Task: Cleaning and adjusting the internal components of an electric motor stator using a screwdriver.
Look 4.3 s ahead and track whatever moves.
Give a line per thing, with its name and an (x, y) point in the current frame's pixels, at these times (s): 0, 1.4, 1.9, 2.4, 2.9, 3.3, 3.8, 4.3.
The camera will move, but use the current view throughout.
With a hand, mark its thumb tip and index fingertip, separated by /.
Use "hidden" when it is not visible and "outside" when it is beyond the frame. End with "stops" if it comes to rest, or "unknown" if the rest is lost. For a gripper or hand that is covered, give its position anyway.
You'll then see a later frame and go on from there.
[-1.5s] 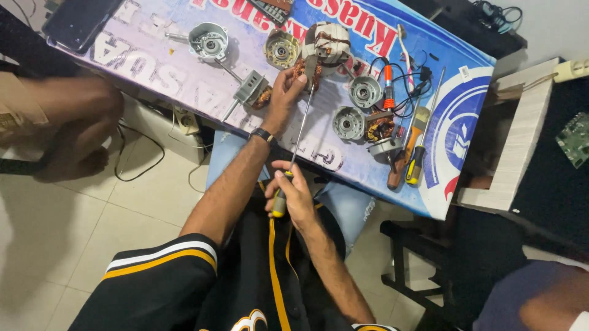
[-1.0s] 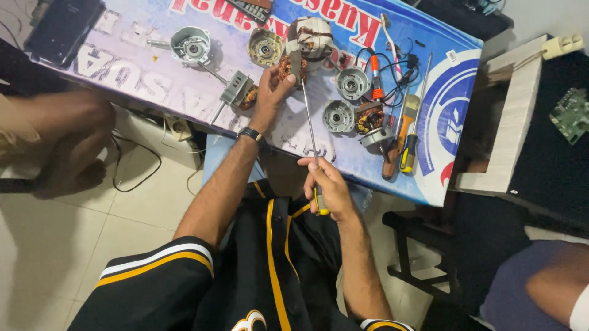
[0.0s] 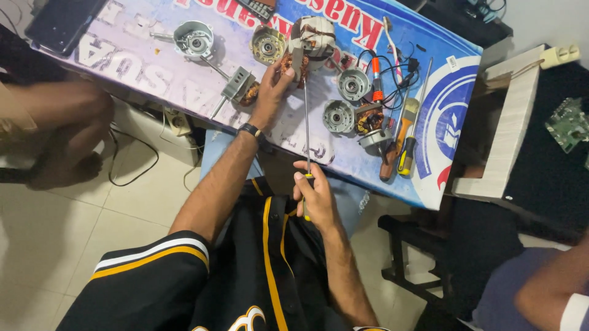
copper-wound motor stator: (295, 66) (295, 74) (299, 84) (296, 79) (295, 79) (295, 81) (294, 74) (290, 72)
yellow and black handled screwdriver: (307, 152) (313, 145) (349, 137) (340, 148) (331, 149) (332, 149) (328, 150) (300, 147)
left hand: (289, 72)/(283, 56) (297, 87)/(283, 49) (298, 94)/(296, 57) (301, 94)/(295, 58) (293, 90)/(290, 57) (294, 92)/(291, 57) (295, 87)/(287, 55) (294, 82)/(283, 54)
right hand: (297, 174)/(293, 167) (306, 166)/(302, 155) (359, 161)/(359, 147) (346, 176)/(343, 166) (337, 176)/(333, 166) (339, 175)/(335, 166) (331, 169)/(322, 169) (293, 167)/(284, 169)

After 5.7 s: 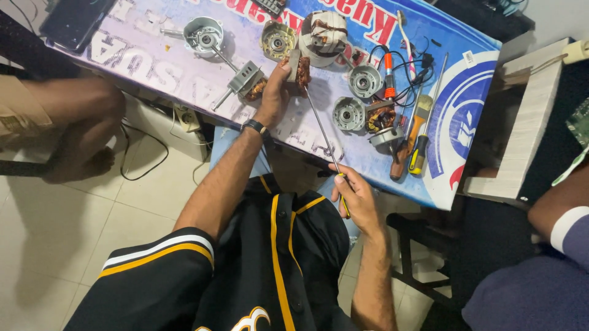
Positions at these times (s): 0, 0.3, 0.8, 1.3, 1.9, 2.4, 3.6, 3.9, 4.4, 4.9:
copper-wound motor stator: (298, 72) (299, 73) (302, 67) (307, 76) (309, 81) (314, 88) (296, 75) (298, 77) (307, 87) (311, 86)
yellow and black handled screwdriver: (330, 152) (332, 153) (332, 155) (335, 153) (336, 155) (340, 157) (321, 159) (321, 158) (321, 157) (331, 157)
left hand: (288, 68)/(300, 66) (287, 67)/(300, 68) (298, 74)/(292, 51) (310, 85)/(300, 52) (316, 99)/(306, 58) (318, 110)/(315, 63) (300, 78)/(296, 53) (305, 83)/(296, 53) (319, 101)/(305, 67) (318, 104)/(303, 69)
right hand: (337, 177)/(329, 166) (339, 178)/(331, 167) (335, 182)/(329, 170) (337, 181)/(331, 168) (338, 182)/(331, 171) (346, 183)/(338, 170) (313, 183)/(313, 173) (310, 178)/(309, 173) (309, 177)/(309, 174) (316, 175)/(313, 173)

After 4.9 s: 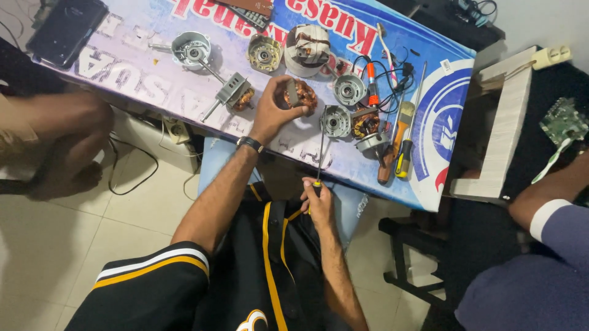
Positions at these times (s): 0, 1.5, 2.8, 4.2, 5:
yellow and black handled screwdriver: (320, 164) (318, 162) (339, 103) (339, 108) (339, 108)
brown wooden-handled screwdriver: (392, 141) (392, 141) (392, 141) (400, 170) (333, 179)
left hand: (306, 112)/(290, 79) (309, 120)/(304, 88) (309, 116)/(299, 81) stops
right hand: (306, 182)/(303, 180) (304, 183)/(302, 181) (331, 140)/(346, 120) (398, 203)/(389, 198) (336, 214)/(339, 189)

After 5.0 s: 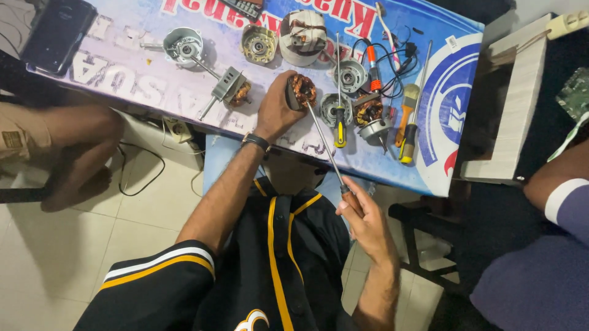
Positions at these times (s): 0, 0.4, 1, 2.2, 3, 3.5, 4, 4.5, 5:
brown wooden-handled screwdriver: (337, 170) (326, 171) (311, 166) (304, 165) (308, 150) stops
left hand: (306, 109)/(297, 73) (317, 105)/(295, 73) (314, 101)/(295, 71) (314, 105)/(286, 59) (315, 104)/(297, 69) stops
right hand: (342, 205)/(344, 179) (332, 196)/(332, 176) (313, 188)/(309, 172) (301, 186)/(294, 177) (306, 170)/(298, 163) (308, 169)/(295, 163) (306, 169)/(294, 165) (299, 174)/(289, 174) (297, 175)/(294, 180)

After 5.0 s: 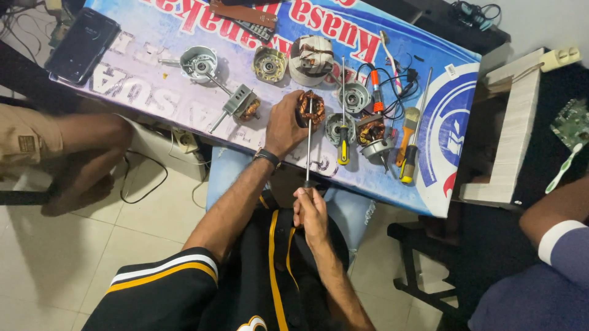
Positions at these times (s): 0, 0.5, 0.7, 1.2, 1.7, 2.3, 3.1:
brown wooden-handled screwdriver: (307, 167) (313, 166) (313, 166) (314, 166) (317, 167) (319, 168) (327, 165)
right hand: (299, 190)/(295, 194) (304, 190)/(306, 200) (307, 194)/(306, 200) (306, 194)/(306, 195) (308, 190)/(311, 201) (311, 191)/(315, 198) (321, 192)/(329, 198)

